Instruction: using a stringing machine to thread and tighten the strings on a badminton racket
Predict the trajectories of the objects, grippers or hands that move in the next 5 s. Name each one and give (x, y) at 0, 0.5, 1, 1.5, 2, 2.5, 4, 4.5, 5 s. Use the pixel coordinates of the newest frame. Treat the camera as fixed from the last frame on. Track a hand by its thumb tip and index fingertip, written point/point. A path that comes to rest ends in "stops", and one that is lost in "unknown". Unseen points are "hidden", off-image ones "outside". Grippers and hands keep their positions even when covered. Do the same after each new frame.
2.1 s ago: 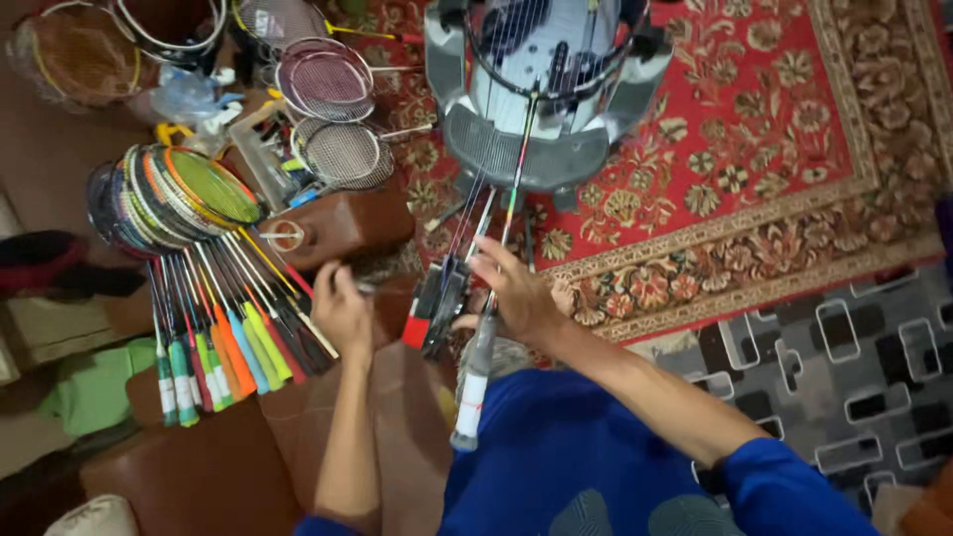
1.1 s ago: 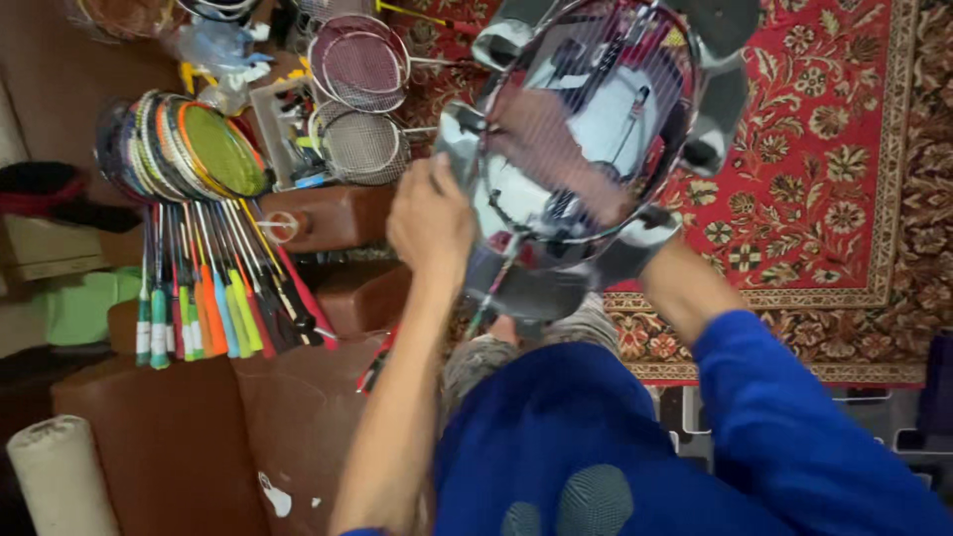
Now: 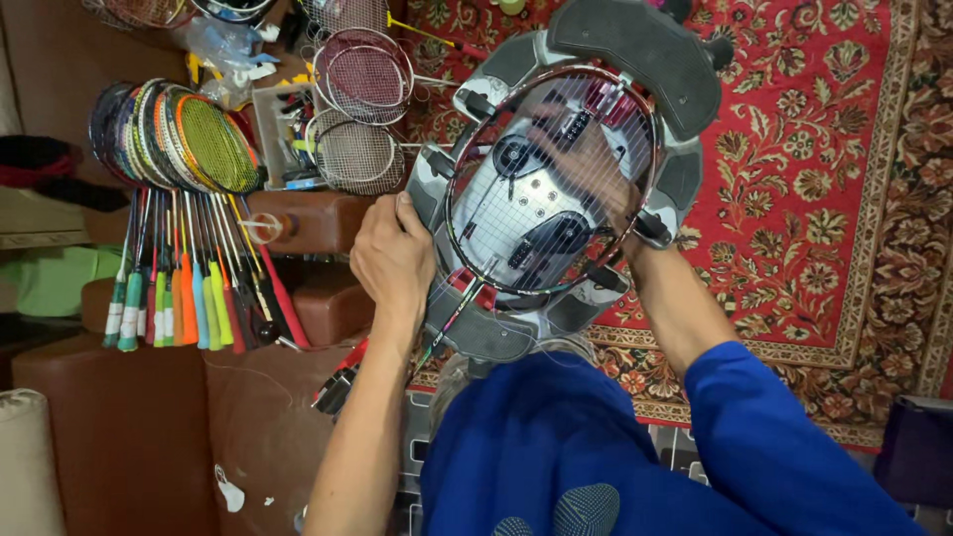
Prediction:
grey stringing machine turntable: (554, 194) (558, 194) (564, 188) (562, 188) (563, 186) (563, 187) (541, 211) stops
red and black tension head with crank: (341, 378) (341, 378) (341, 378) (341, 378) (341, 378) (341, 378) (341, 378) (362, 382) (370, 371)
black string clamp: (566, 131) (519, 209) (499, 220) (482, 225) (488, 226) (490, 224) (480, 237) hidden hidden
left hand: (401, 195)/(404, 210) (400, 193)/(400, 209) (399, 192)/(400, 203) (397, 190)/(400, 204) (397, 192)/(399, 205) (398, 191)/(399, 202) (359, 303)/(351, 271) (352, 363)/(366, 340) (336, 346)/(348, 331)
right hand: (530, 133)/(536, 111) (513, 226)/(506, 155) (490, 236)/(473, 173) (471, 238)/(455, 193) (473, 247)/(449, 205) (475, 249)/(464, 205) (627, 308)/(639, 294) (284, 513)/(283, 489) (511, 472)/(525, 453)

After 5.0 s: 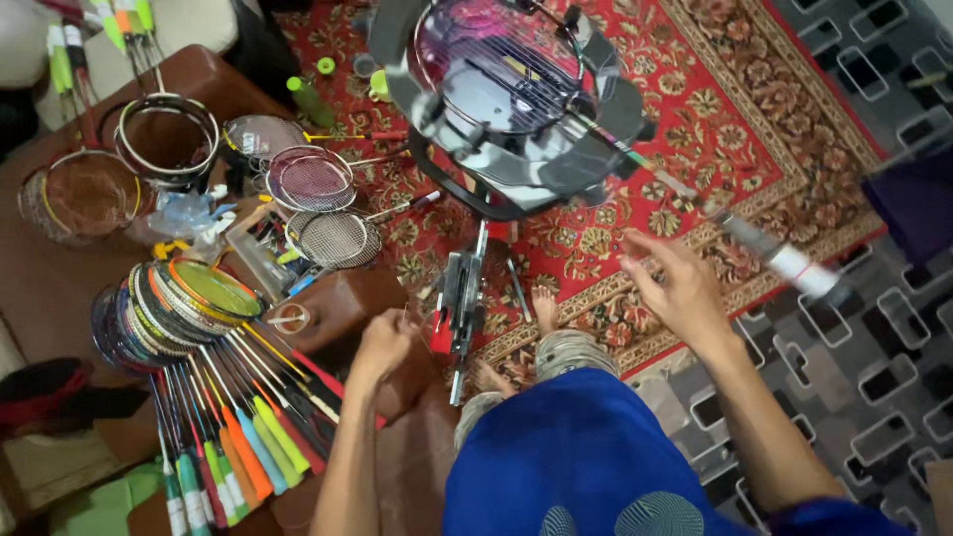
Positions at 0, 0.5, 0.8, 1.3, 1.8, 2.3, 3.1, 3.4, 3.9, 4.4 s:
dark red badminton racket with wrapped grip: (503, 60) (495, 68) (497, 72) (499, 73) (495, 69) (498, 87) stops
grey stringing machine turntable: (503, 92) (500, 84) (503, 94) (503, 93) (497, 97) (490, 110) stops
red and black tension head with crank: (456, 304) (443, 283) (443, 283) (443, 283) (443, 283) (448, 300) (445, 294) (450, 283) (457, 309) (451, 326)
orange-handled awl: hidden hidden (509, 193) (511, 199) (372, 325) hidden hidden hidden hidden hidden
thin racket string: hidden (505, 121) (530, 128) (535, 129) (438, 220) (475, 215) (484, 209) stops
left hand: (413, 319)/(415, 311) (453, 151)/(444, 143) (491, 153)/(486, 152) (491, 164)/(483, 163) (366, 288)/(394, 260) (436, 307)/(442, 287) (446, 350)/(449, 334) (422, 295)/(429, 282) (415, 290)/(404, 301) (366, 287)/(366, 287)
right hand: (618, 271)/(617, 244) (553, 102)/(565, 91) (568, 82)/(578, 69) (571, 80)/(577, 63) (472, 196)/(469, 189) (465, 312)/(471, 307) (454, 316)/(468, 233) (458, 312)/(463, 231) (459, 311)/(466, 236) (461, 349)/(473, 274)

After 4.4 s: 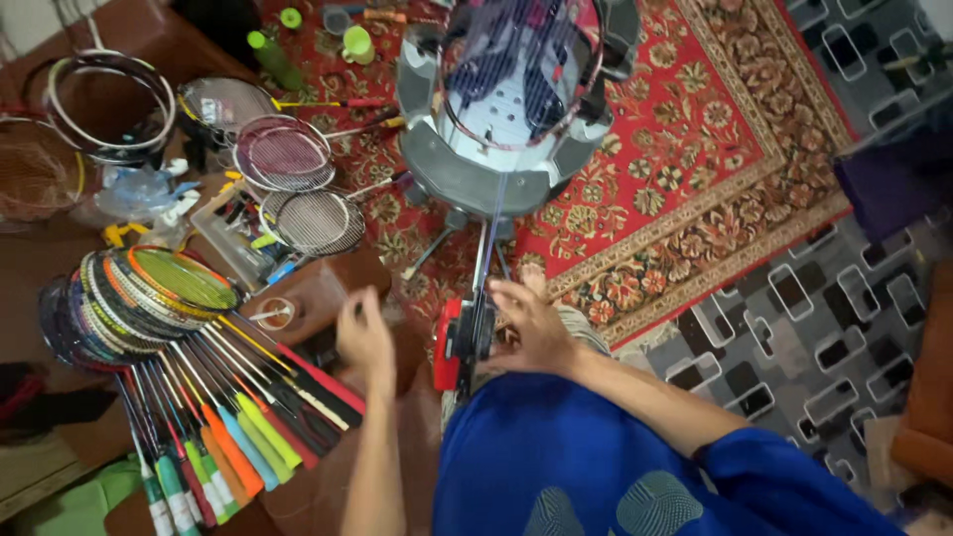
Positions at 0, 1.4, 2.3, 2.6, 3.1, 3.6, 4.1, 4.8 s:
dark red badminton racket with wrapped grip: (521, 69) (520, 36) (516, 47) (516, 48) (516, 47) (515, 43) (520, 41) (518, 35)
grey stringing machine turntable: (512, 98) (528, 43) (525, 53) (527, 52) (525, 50) (525, 47) (528, 43) (531, 41)
red and black tension head with crank: (465, 339) (436, 349) (436, 349) (436, 349) (436, 349) (436, 349) (436, 349) hidden
black string clamp: hidden (547, 70) (534, 95) (524, 126) (523, 122) (510, 127) (513, 129) (513, 139)
left hand: (367, 295)/(366, 293) (394, 103)/(393, 105) (392, 111)/(392, 115) (392, 108)/(392, 111) (393, 108)/(391, 108) (395, 107)/(392, 107) (398, 105)/(396, 104) (389, 93)/(395, 106)
right hand: (476, 364)/(492, 290) (545, 131)/(551, 103) (511, 123)/(523, 66) (517, 131)/(525, 102) (504, 156)/(496, 102) (524, 166)/(492, 149) (515, 173)/(493, 154) (535, 145)/(525, 93)

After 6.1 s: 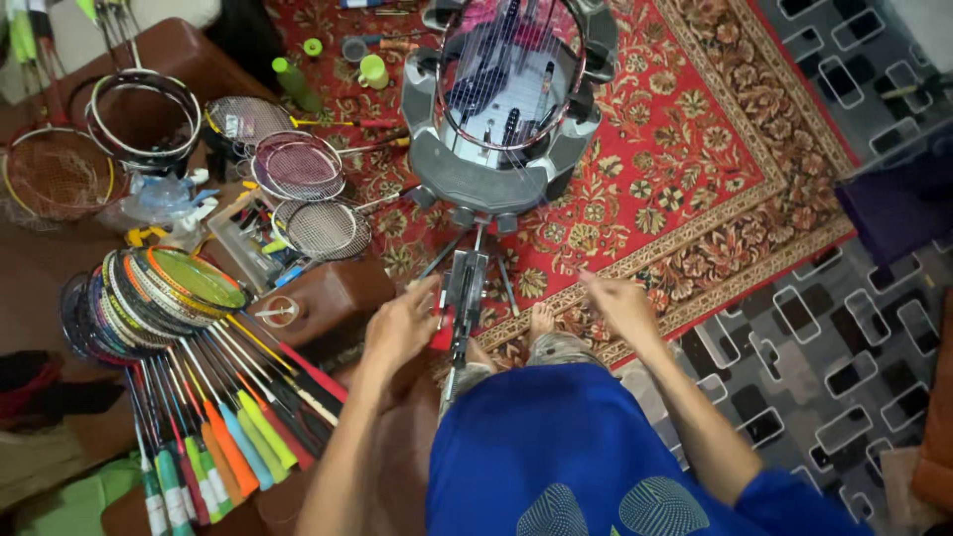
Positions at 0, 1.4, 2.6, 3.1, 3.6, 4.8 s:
dark red badminton racket with wrapped grip: (509, 69) (511, 82) (511, 91) (511, 91) (511, 91) (518, 56)
grey stringing machine turntable: (503, 98) (513, 107) (509, 117) (509, 117) (509, 117) (523, 66)
red and black tension head with crank: (462, 295) (474, 295) (459, 302) (456, 307) (450, 342) (444, 324)
thin racket string: hidden (477, 247) (476, 209) (481, 216) (481, 231) (481, 231)
left hand: (437, 318)/(429, 283) (440, 391)/(448, 352) (479, 353)/(456, 342) (398, 320)/(387, 329) (349, 355)/(345, 347) (406, 95)/(414, 125)
right hand: (584, 278)/(586, 298) (504, 196)/(502, 175) (461, 334)/(473, 253) (459, 317)/(470, 247) (491, 335)/(516, 325) (446, 129)/(474, 131)

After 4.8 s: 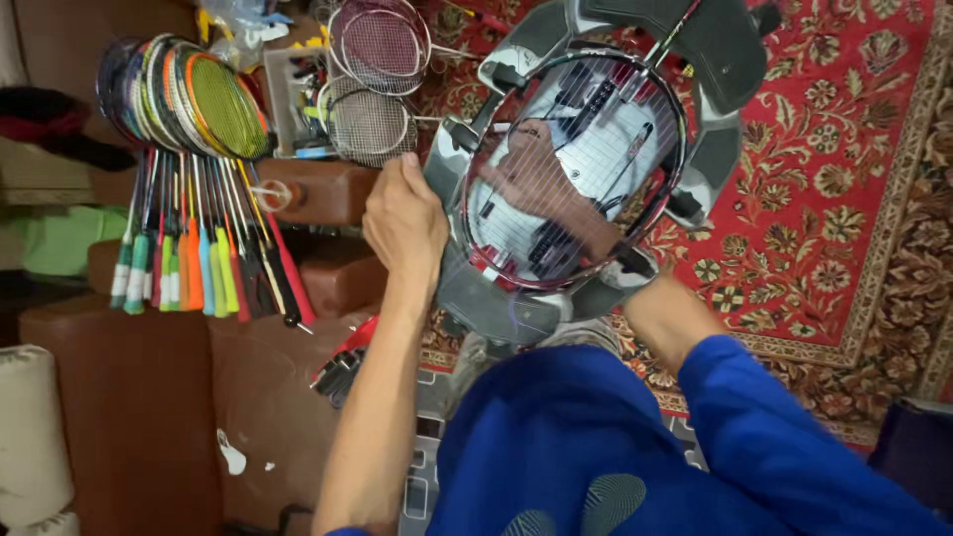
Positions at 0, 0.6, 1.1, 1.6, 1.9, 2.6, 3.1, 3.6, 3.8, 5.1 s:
black string clamp: (575, 119) (584, 106) (589, 105) (588, 111) (546, 197) (495, 218) stops
right hand: (481, 164)/(512, 179) (547, 98)/(554, 87) (632, 132)/(643, 131) (602, 137)/(613, 105) (538, 208)/(532, 150) (481, 235)/(457, 180) (479, 231)/(471, 190) (477, 224)/(475, 192) (492, 197)/(502, 187) (525, 191)/(539, 123)

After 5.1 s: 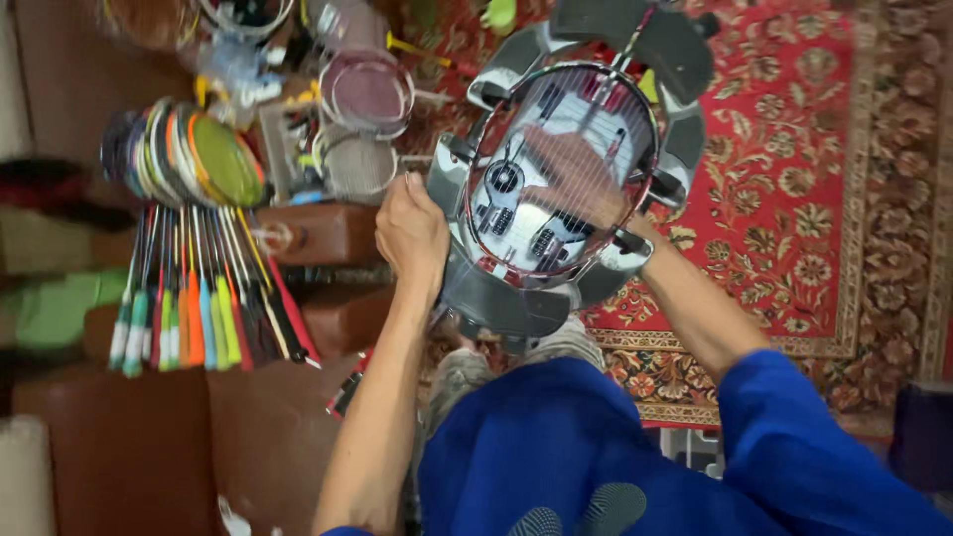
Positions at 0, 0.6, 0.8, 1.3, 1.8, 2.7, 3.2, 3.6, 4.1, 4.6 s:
dark red badminton racket with wrapped grip: (563, 170) (542, 192) (539, 196) (557, 195) (560, 176) (548, 188) stops
grey stringing machine turntable: (566, 179) (535, 214) (531, 213) (547, 207) (551, 187) (538, 201) (538, 201) (536, 202) (524, 204) (524, 204)
red and black tension head with crank: (350, 387) (355, 404) (361, 399) (388, 369) (204, 530) (204, 530) (204, 530) (204, 530) (204, 530) (268, 451)
orange-handled awl: hidden hidden hidden hidden (446, 296) (488, 312) (503, 290) (340, 325) hidden hidden
thin racket string: hidden (504, 270) (501, 254) (578, 293) (530, 238) (542, 259) (528, 241) (448, 257) (467, 320) (460, 304)
left hand: (414, 179)/(417, 186) (337, 401)/(370, 372) (363, 377)/(383, 357) (357, 338)/(363, 319) (452, 258)/(454, 237) (490, 270)/(488, 253) (499, 256)/(487, 239) (348, 298)/(379, 277) (352, 332)/(361, 308) (388, 341)/(397, 332)
right hand: (522, 199)/(528, 137) (485, 276)/(490, 277) (485, 269)/(486, 274) (553, 305)/(561, 306) (576, 275)/(600, 270) (523, 295)/(553, 286) (505, 343)/(551, 362) (470, 277)/(465, 254) (391, 405)/(395, 397) (375, 412)/(373, 404)

